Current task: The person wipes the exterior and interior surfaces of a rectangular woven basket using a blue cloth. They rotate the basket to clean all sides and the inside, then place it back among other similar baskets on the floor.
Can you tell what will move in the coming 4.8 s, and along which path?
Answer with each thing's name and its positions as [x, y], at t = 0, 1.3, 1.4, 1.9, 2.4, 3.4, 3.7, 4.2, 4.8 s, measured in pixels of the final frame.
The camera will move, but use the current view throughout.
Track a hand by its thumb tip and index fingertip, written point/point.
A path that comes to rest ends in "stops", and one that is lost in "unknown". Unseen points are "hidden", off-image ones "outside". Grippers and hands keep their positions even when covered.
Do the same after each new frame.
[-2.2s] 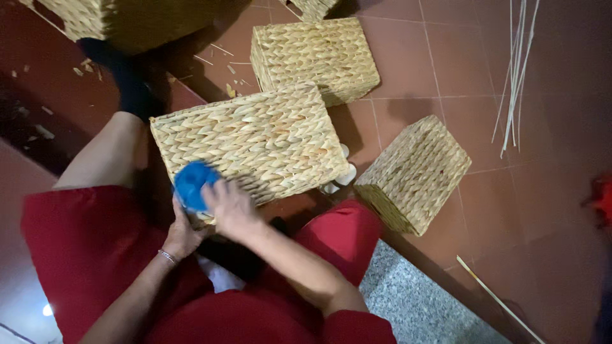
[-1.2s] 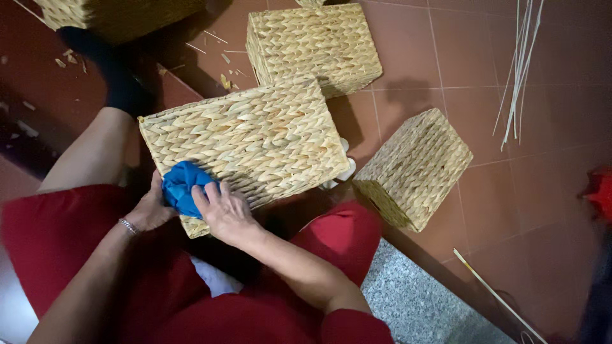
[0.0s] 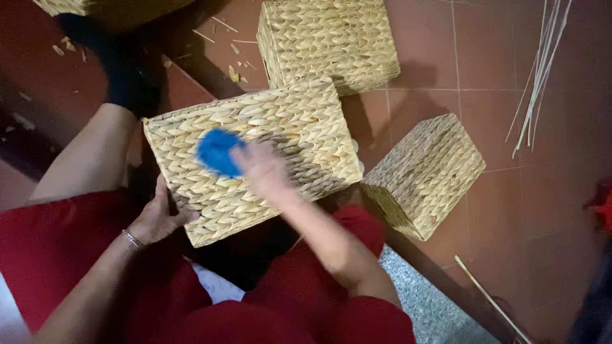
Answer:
rectangular woven basket: [253, 161] [248, 154] [246, 153] [248, 153] [245, 160] [229, 129] [235, 137] [244, 167] [256, 152]
blue cloth: [221, 153] [328, 154] [287, 165] [284, 172] [342, 125] [354, 123] [375, 129] [341, 117] [214, 162]
left hand: [195, 214]/[167, 169] [194, 209]/[170, 162] [193, 209]/[167, 163] [193, 210]/[166, 163] [181, 169]/[160, 147] [166, 178]/[107, 136] [192, 207]/[140, 172] [210, 244]/[173, 200] [215, 231]/[177, 186]
right hand: [253, 164]/[243, 153] [321, 184]/[334, 160] [294, 198]/[299, 171] [308, 195]/[299, 173] [341, 130]/[350, 115] [359, 121]/[359, 110] [376, 132]/[381, 121] [337, 145]/[358, 122] [248, 175]/[242, 160]

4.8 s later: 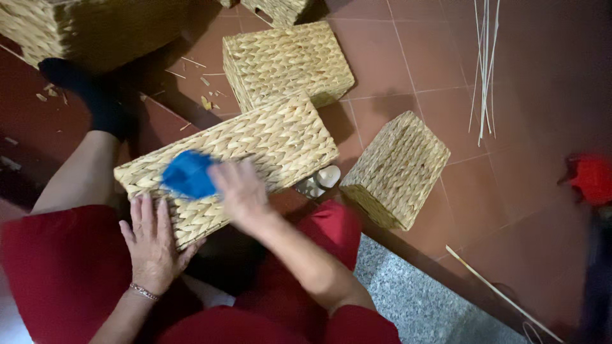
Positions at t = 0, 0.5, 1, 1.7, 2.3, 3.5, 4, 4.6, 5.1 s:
rectangular woven basket: [229, 164] [225, 170] [230, 163] [229, 161] [221, 171] [240, 125] [206, 118] [208, 105] [201, 126]
blue cloth: [190, 175] [291, 114] [179, 175] [162, 190] [335, 128] [313, 135] [219, 194] [151, 166] [203, 18]
left hand: [199, 244]/[158, 203] [199, 244]/[156, 201] [200, 242]/[142, 201] [194, 243]/[144, 201] [195, 253]/[141, 201] [151, 123]/[148, 138] [116, 148]/[144, 142] [131, 131]/[151, 143] [137, 136]/[159, 143]
right hand: [224, 184]/[216, 170] [288, 140]/[296, 124] [216, 180]/[207, 171] [199, 206]/[194, 195] [335, 142]/[344, 128] [322, 160]/[332, 135] [260, 216]/[245, 182] [183, 217]/[159, 175] [232, 57]/[214, 33]

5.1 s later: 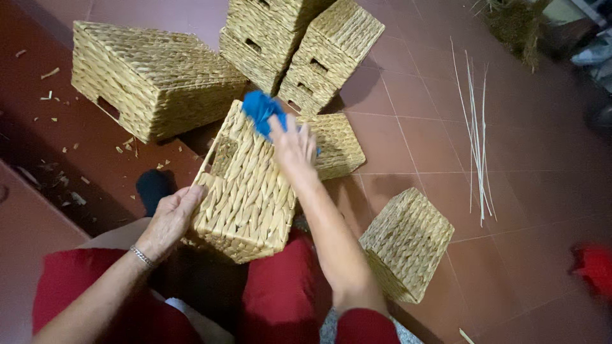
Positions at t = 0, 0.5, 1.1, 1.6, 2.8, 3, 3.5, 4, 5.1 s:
rectangular woven basket: [247, 186] [249, 172] [243, 187] [248, 180] [239, 183] [237, 186] [243, 187] [238, 185] [239, 181]
blue cloth: [264, 113] [221, 214] [267, 111] [211, 172] [273, 118] [266, 133] [213, 155] [247, 146] [245, 187]
left hand: [199, 190]/[210, 197] [184, 182]/[204, 196] [185, 183]/[206, 197] [175, 179]/[203, 195] [182, 189]/[196, 200] [174, 188]/[190, 200] [172, 186]/[198, 194] [175, 189]/[192, 199] [172, 190]/[187, 204]
right hand: [279, 139]/[269, 122] [250, 245]/[229, 222] [268, 141]/[263, 123] [243, 194]/[222, 176] [286, 141]/[284, 121] [277, 167]/[266, 144] [242, 169]/[226, 154] [237, 183]/[254, 152] [267, 220]/[257, 196]

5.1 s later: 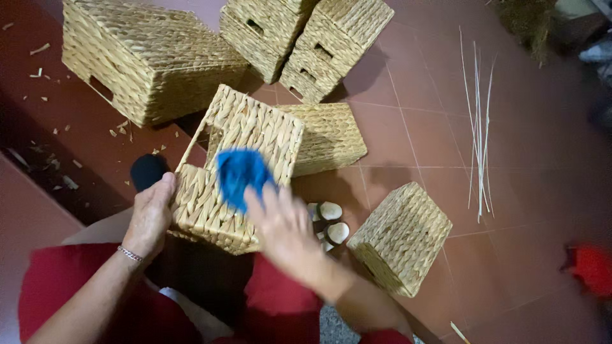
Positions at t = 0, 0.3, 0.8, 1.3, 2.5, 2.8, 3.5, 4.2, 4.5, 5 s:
rectangular woven basket: [237, 170] [238, 171] [235, 172] [239, 174] [236, 174] [236, 172] [235, 173] [220, 196] [205, 230] [213, 237]
blue cloth: [244, 178] [238, 177] [234, 136] [190, 150] [273, 103] [253, 151] [279, 103] [246, 213] [218, 265] [222, 288]
left hand: [168, 177]/[183, 192] [169, 176]/[191, 186] [152, 171]/[188, 177] [159, 175]/[189, 178] [172, 184]/[189, 193] [167, 180]/[180, 196] [168, 189]/[187, 193] [163, 188]/[187, 192] [176, 133]/[185, 151] [165, 152]/[173, 166]
right hand: [267, 213]/[257, 188] [264, 189]/[259, 177] [255, 164]/[244, 153] [217, 162]/[213, 154] [284, 123]/[290, 113] [270, 179]/[269, 169] [288, 122]/[296, 108] [262, 247]/[260, 225] [250, 298]/[239, 280] [249, 314]/[253, 293]

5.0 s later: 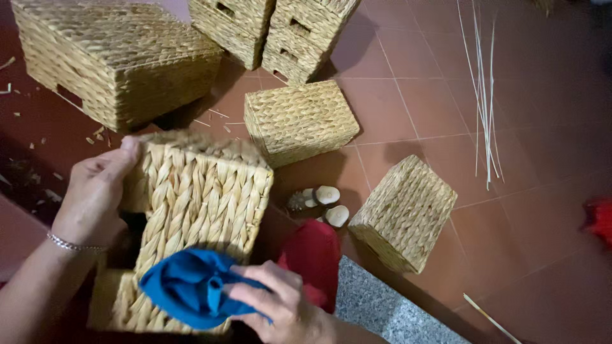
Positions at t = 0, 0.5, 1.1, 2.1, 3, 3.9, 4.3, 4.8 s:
rectangular woven basket: [186, 234] [222, 176] [209, 193] [217, 198] stops
blue cloth: [196, 287] [273, 213] [224, 220] [207, 148] [207, 112] [202, 229] [220, 107] [229, 204]
left hand: [127, 151]/[140, 165] [180, 218]/[186, 224] [166, 242]/[180, 243] [170, 238]/[192, 238] [174, 241]/[194, 240] [170, 239]/[186, 238] [173, 244]/[188, 243] [168, 241]/[175, 245]
right hand: [229, 310]/[229, 289] [284, 231]/[290, 210] [237, 248]/[234, 229] [218, 176]/[210, 155] [230, 128]/[219, 109] [244, 236]/[216, 221] [244, 133]/[233, 108] [253, 233]/[236, 211]

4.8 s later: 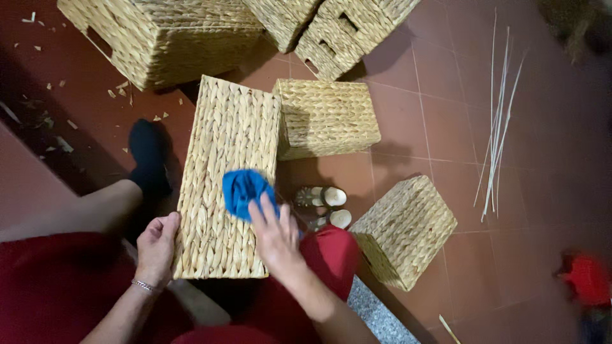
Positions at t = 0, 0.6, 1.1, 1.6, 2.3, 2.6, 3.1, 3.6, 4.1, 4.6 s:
blue cloth: [248, 194] [217, 190] [228, 102] [196, 252] [224, 119] [232, 96] [204, 266] [247, 129] [262, 141] [243, 241]
left hand: [175, 216]/[180, 222] [177, 218]/[183, 224] [178, 219]/[192, 219] [173, 210]/[190, 215] [177, 223]/[192, 223] [177, 223]/[191, 224] [173, 216]/[188, 218] [171, 222]/[184, 224] [173, 221]/[174, 222] [168, 218]/[174, 221]
right hand: [266, 227]/[254, 203] [251, 198]/[230, 182] [247, 134]/[231, 111] [218, 283]/[203, 259] [253, 135]/[236, 115] [248, 129]/[235, 110] [232, 287]/[214, 269] [275, 147]/[259, 129] [277, 173]/[267, 151] [269, 266]/[251, 245]

